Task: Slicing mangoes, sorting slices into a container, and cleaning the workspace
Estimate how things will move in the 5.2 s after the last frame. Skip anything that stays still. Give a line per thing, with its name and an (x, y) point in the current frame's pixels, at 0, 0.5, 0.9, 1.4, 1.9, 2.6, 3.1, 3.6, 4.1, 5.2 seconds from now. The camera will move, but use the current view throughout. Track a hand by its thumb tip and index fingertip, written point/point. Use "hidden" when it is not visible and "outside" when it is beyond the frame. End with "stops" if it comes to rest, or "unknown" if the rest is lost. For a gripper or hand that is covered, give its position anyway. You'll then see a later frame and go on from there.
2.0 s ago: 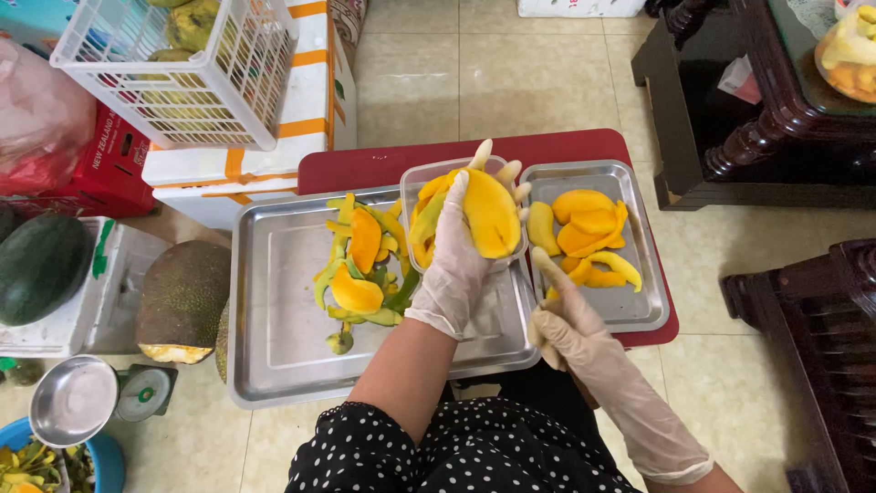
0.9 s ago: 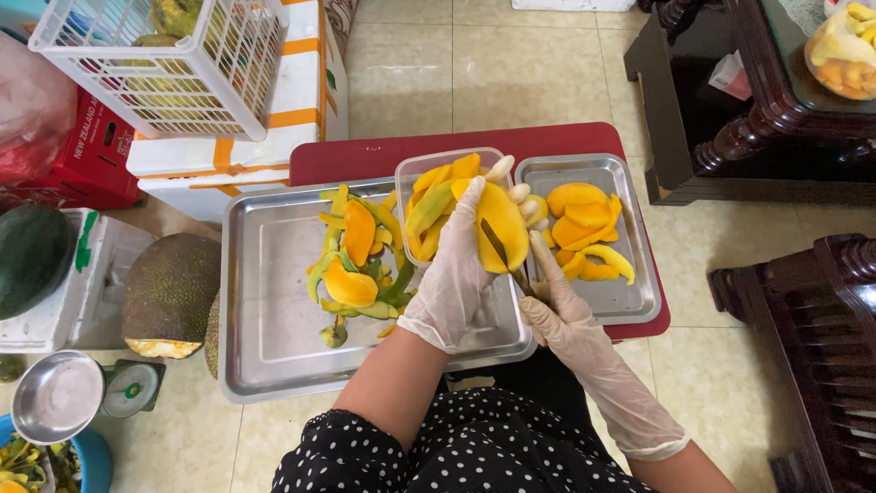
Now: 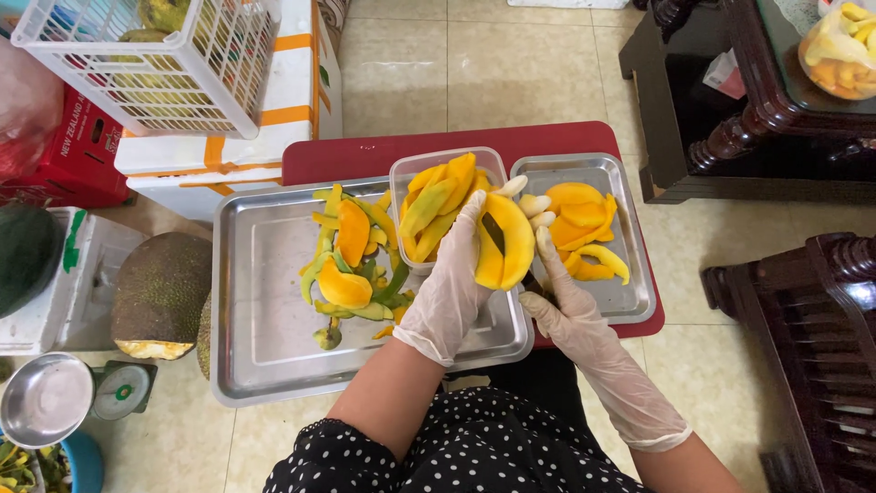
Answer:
dark-bladed knife with wooden handle: (501, 244) (514, 258) (529, 260) (530, 277) (548, 280) (582, 270) (672, 295) (622, 314) (632, 317) (640, 325)
yellow peeled mango piece: (504, 242) (509, 281) (523, 285) (531, 301) (546, 308) (546, 314) (590, 283) (593, 273) (575, 283) (575, 283)
large orange peeled mango piece: (576, 230) (576, 230) (576, 230) (576, 230) (576, 230) (576, 230) (576, 230) (576, 230) (576, 230) (596, 224)
left hand: (480, 192)/(516, 177) (523, 227)/(529, 238) (510, 267)/(533, 244) (532, 303)/(541, 286) (558, 318)/(573, 297) (555, 327)/(571, 311) (584, 301)/(587, 278) (582, 291)/(587, 256) (561, 228)/(564, 192) (575, 235)/(578, 222)
right hand: (529, 294)/(544, 241) (528, 292)/(538, 231) (529, 292)/(542, 227) (548, 321)/(550, 244) (560, 325)/(556, 244) (587, 301)/(574, 244) (657, 297)/(668, 256) (611, 302)/(624, 277) (622, 300)/(630, 273) (633, 310)/(639, 288)

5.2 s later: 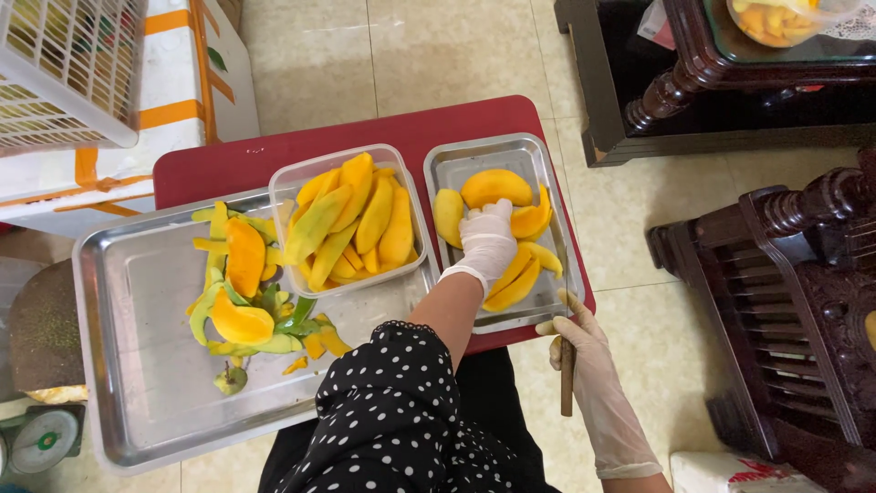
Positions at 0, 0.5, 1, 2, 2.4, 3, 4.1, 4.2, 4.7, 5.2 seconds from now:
dark-bladed knife with wooden handle: (567, 336) (567, 333) (556, 321) (508, 348) (502, 342) (513, 316) (519, 294) (518, 293) (511, 287) (507, 300)
large orange peeled mango piece: (521, 220) (499, 210) (480, 234) (441, 233) (446, 239) (489, 264) (499, 281) (500, 279) (490, 276) (491, 284)
left hand: (501, 235)/(503, 220) (490, 224)/(490, 194) (453, 181)/(493, 197) (389, 183)/(445, 114) (405, 185)/(452, 131) (465, 212)/(488, 176) (496, 198)/(502, 199) (494, 204)/(501, 205) (468, 221)/(479, 219) (475, 239)/(486, 227)
right hand: (558, 321)/(566, 292) (558, 318)/(563, 289) (570, 325)/(564, 267) (515, 377)/(512, 288) (506, 366)/(513, 281) (507, 331)/(529, 258) (500, 268)/(514, 224) (513, 237)/(503, 216) (496, 309)/(511, 282) (492, 320)/(507, 298)

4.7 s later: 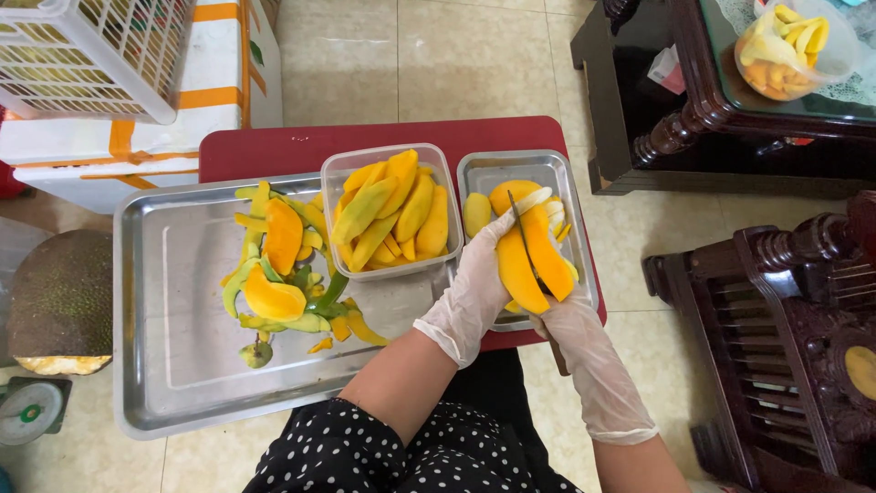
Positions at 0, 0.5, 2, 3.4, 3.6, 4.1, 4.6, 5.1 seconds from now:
dark-bladed knife with wooden handle: (538, 281) (536, 290) (605, 288) (592, 286) (591, 270) (617, 253) (587, 304) (525, 324)
pale yellow peeled mango piece: (476, 214) (476, 214) (476, 214) (544, 228) (554, 236) (561, 282) (512, 257) (484, 229)
left hand: (519, 207)/(524, 208) (523, 224)/(531, 216) (565, 264)/(572, 220) (545, 208)/(538, 161) (546, 216)/(532, 175) (565, 262)/(572, 246) (521, 229)/(517, 220) (464, 200)/(484, 150)
right hand: (522, 300)/(538, 277) (522, 307)/(536, 288) (589, 301)/(606, 265) (574, 276)/(591, 253) (574, 257)/(594, 246) (583, 279)/(605, 222) (581, 296)/(593, 234) (525, 350)/(540, 275)

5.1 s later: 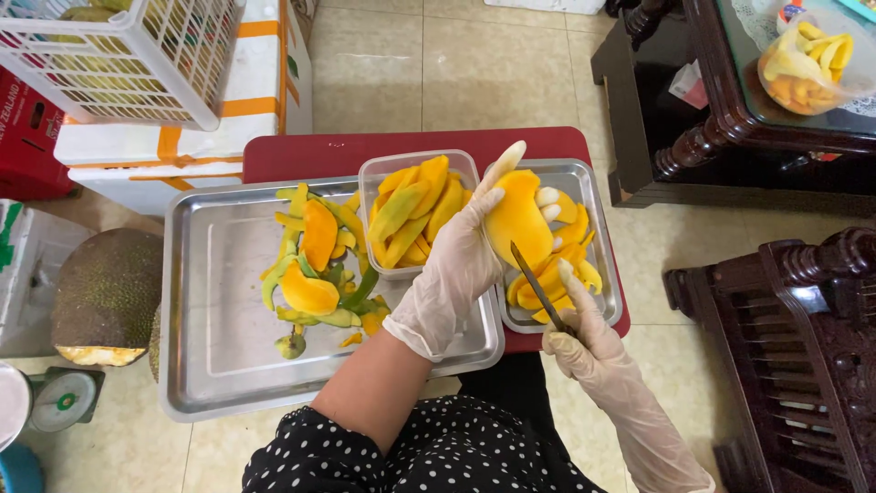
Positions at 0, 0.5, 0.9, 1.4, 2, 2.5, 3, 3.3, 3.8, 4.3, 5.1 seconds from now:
dark-bladed knife with wooden handle: (553, 315) (541, 312) (544, 300) (534, 301) (510, 273) (470, 236) (479, 257) (507, 261) (641, 262) (652, 279) (645, 285)
pale yellow peeled mango piece: (519, 219) (528, 250) (538, 264) (532, 268) (514, 267) (501, 269) (484, 286) (497, 290) (554, 278) (551, 268) (551, 268)
left hand: (501, 192)/(519, 148) (521, 227)/(539, 194) (527, 212)/(549, 200) (532, 205)/(561, 191) (493, 206)/(523, 203) (439, 204)/(508, 205) (512, 270)/(519, 253) (518, 283)/(520, 282) (565, 258)/(555, 233) (568, 228)/(555, 219) (572, 203)/(591, 178)
right hand: (554, 338)/(568, 269) (541, 337)/(561, 266) (548, 319)/(568, 255) (522, 326)/(561, 234) (530, 223)/(519, 223) (492, 249)/(501, 229) (502, 293)/(490, 223) (525, 292)/(509, 231) (624, 287)/(652, 254) (634, 295)/(655, 270) (632, 299)/(643, 274)

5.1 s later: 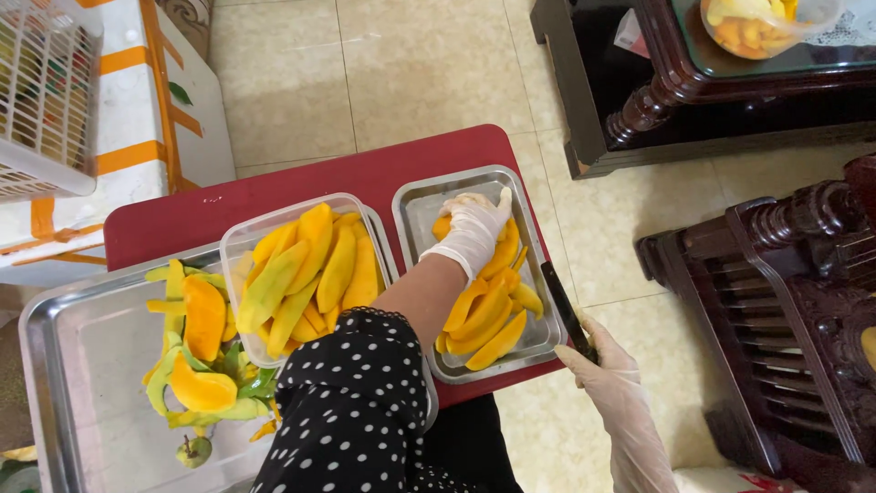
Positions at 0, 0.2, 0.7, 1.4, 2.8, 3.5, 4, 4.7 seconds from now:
dark-bladed knife with wooden handle: (574, 326) (572, 323) (567, 323) (563, 320) (479, 374) (358, 438) (372, 427) (414, 389)
oval orange peeled mango piece: (463, 225) (464, 217) hidden hidden (394, 249) (325, 292) (355, 293) (418, 322)
left hand: (490, 227)/(508, 191) (479, 258)/(512, 185) (487, 252)/(500, 189) (487, 255)/(488, 193) (368, 236)/(391, 170) (252, 259)/(281, 225) (293, 264)/(314, 226) (373, 267)/(409, 267)
right hand: (558, 348)/(572, 309) (559, 348)/(571, 309) (554, 344)/(567, 305) (550, 342)/(561, 304) (490, 379)/(483, 306) (357, 478)/(379, 377) (366, 466)/(392, 363) (418, 413)/(447, 329)

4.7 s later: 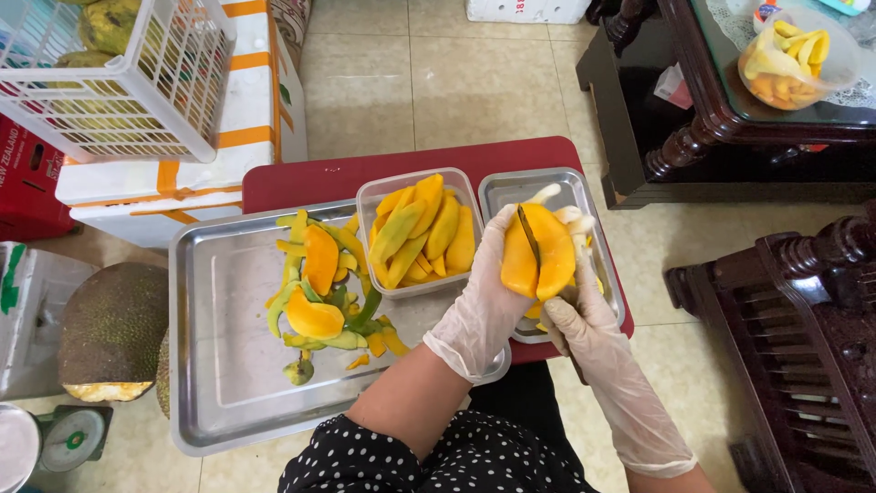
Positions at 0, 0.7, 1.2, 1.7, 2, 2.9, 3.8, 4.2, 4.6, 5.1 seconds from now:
dark-bladed knife with wooden handle: (547, 288) (546, 270) (551, 259) (547, 261) (538, 287) (538, 306) (655, 290) (597, 322) (504, 268) (499, 255)
oval orange peeled mango piece: (538, 252) (547, 272) (555, 294) (544, 299) (535, 315) (526, 328) (503, 313) (459, 253) (457, 241) (454, 232)
left hand: (515, 199)/(538, 205) (541, 199)/(566, 180) (555, 216)/(559, 219) (529, 265)/(549, 247) (528, 305)/(555, 281) (526, 336)/(558, 339) (513, 332)/(529, 320) (470, 258)/(457, 235) (464, 233)/(445, 228) (439, 257)/(426, 204)
right hand: (552, 303)/(577, 244) (546, 322)/(596, 234) (547, 300)/(586, 219) (558, 327)/(578, 245) (568, 336)/(568, 242) (565, 348)/(560, 256) (630, 309)/(661, 222) (564, 315)/(585, 255) (481, 262)/(514, 220) (476, 262)/(504, 217)

